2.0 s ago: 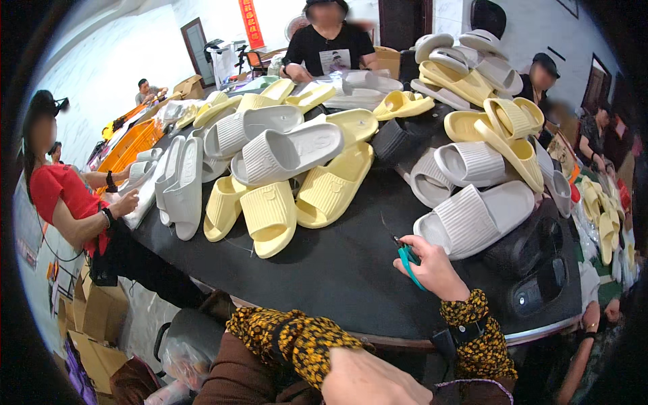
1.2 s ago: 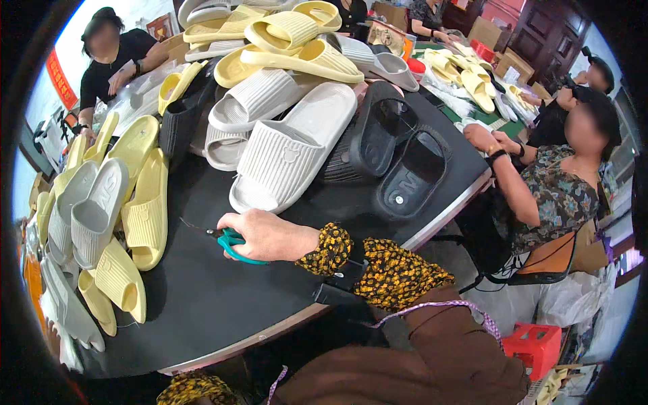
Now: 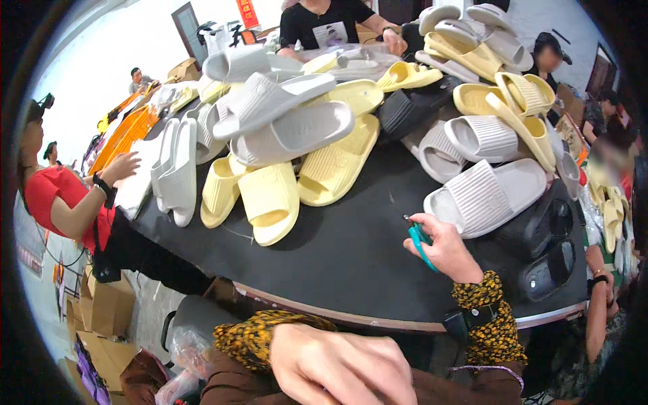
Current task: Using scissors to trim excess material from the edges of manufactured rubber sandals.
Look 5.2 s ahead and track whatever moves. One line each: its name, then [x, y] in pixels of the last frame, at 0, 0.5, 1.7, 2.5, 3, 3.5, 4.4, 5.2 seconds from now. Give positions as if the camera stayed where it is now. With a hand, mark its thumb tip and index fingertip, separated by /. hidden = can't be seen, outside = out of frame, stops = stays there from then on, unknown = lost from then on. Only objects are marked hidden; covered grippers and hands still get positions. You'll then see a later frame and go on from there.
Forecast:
teal-handled scissors: [417, 237] [409, 229] [438, 200] [421, 204] [411, 225] [397, 242] [400, 237] [411, 229]
thin strand of rubber trim: hidden hidden hidden hidden [371, 205] [360, 191] [361, 196] [292, 233]
left hand: outside [220, 148]/[223, 139] [391, 194]/[400, 174] [388, 248]/[389, 225] [361, 203]/[358, 200] [351, 186]/[348, 188] [351, 189]/[349, 194] [252, 203]/[259, 205]
right hand: [407, 243]/[411, 223] [398, 239]/[400, 215] [429, 204]/[426, 184] [414, 216]/[409, 196] [408, 238]/[393, 224] [395, 258]/[378, 250] [395, 249]/[383, 244] [405, 234]/[395, 229]

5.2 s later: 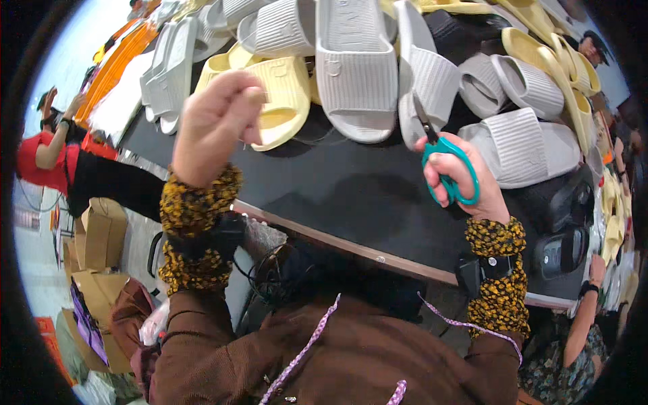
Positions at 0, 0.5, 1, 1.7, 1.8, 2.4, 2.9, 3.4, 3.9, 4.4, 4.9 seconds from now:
teal-handled scissors: [438, 152] [434, 154] [442, 155] [459, 131] [468, 129] [462, 130] [458, 131] [447, 135] [463, 128] [436, 135] [455, 130]
grey ribbed sandal: [356, 61] [356, 61] [356, 61] [356, 61] [356, 61] [356, 61] [356, 61] [371, 131] [391, 68] [394, 79] [392, 96]
grey ribbed sandal: [425, 73] [425, 73] [425, 73] [425, 73] [425, 73] [425, 73] [430, 82] [422, 68] outside [381, 5] [395, 18]
thin strand of rubber trim: [299, 132] [211, 190] hidden hidden hidden hidden hidden hidden hidden hidden hidden
left hand: [253, 91]/[261, 95] [167, 182]/[170, 186] [205, 209]/[203, 206] [294, 86]/[301, 61] [351, 84]/[362, 56] [404, 77]/[425, 48] [406, 80]/[424, 43] [400, 114]/[399, 87] [390, 43]/[372, 12] [392, 54]/[371, 22] [390, 79]/[384, 43]
right hand: [432, 156]/[419, 149] [434, 160]/[423, 152] [439, 166]/[428, 157] [449, 133]/[441, 123] [458, 128]/[451, 119] [454, 128]/[445, 117] [455, 129]/[440, 119] [438, 136]/[429, 123] [449, 130]/[455, 112] [427, 148]/[442, 127] [444, 135]/[458, 118]

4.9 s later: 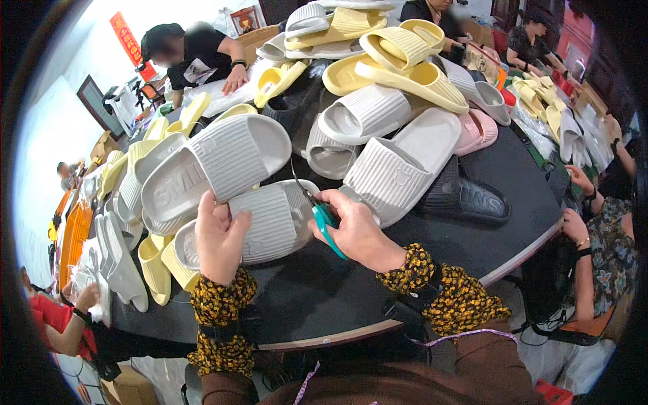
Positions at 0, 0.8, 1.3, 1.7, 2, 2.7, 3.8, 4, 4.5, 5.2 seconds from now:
teal-handled scissors: [319, 212] [321, 209] [320, 208] [328, 204] [342, 190] [363, 168] [393, 162] [389, 167] [374, 177] [351, 173]
grey ribbed sandal: [253, 225] [268, 242] [267, 241] [264, 245] [255, 244] [262, 288] [259, 306] [260, 310] [261, 305] [257, 284]
grey ribbed sandal: [216, 167] [247, 173] [249, 172] [249, 175] [237, 172] [253, 203] [307, 233] [306, 237] [299, 245] [297, 228]
left hand: [244, 214]/[227, 185] [270, 229]/[262, 196] [269, 228]/[260, 196] [274, 226]/[263, 197] [268, 225]/[256, 196] [270, 269]/[266, 228] [264, 336]/[233, 293] [270, 350]/[233, 300] [249, 345]/[228, 299] [236, 323]/[203, 275]
right hand: [310, 224]/[317, 198] [311, 222]/[319, 196] [310, 222]/[318, 195] [316, 214]/[321, 194] [325, 199]/[329, 180] [343, 180]/[349, 156] [379, 175]/[375, 154] [379, 180]/[373, 159] [365, 195]/[356, 172] [338, 183]/[335, 170]

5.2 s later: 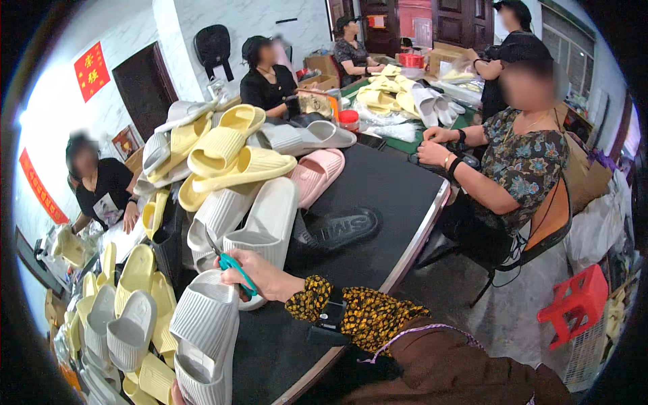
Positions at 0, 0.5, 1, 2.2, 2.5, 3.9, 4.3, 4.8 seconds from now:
teal-handled scissors: [229, 264] [226, 264] [226, 303] [223, 304] [224, 304] [235, 301] stops
grey ribbed sandal: [205, 373] [203, 370] [177, 347] [325, 229] [326, 209] [316, 228] [316, 228] hidden
grey ribbed sandal: [206, 322] [201, 325] [180, 282] [352, 184] [342, 174] [333, 197] [333, 197] hidden
left hand: outside/[176, 386] outside/[172, 389] [162, 393]/[145, 372] [285, 241]/[279, 227] [291, 228]/[276, 210] [205, 404]/[192, 399] stops
right hand: [222, 277]/[218, 268] [215, 274]/[212, 271] [213, 306]/[217, 306] [249, 297]/[233, 296] [229, 295]/[231, 305] [229, 309]/[231, 305] stops

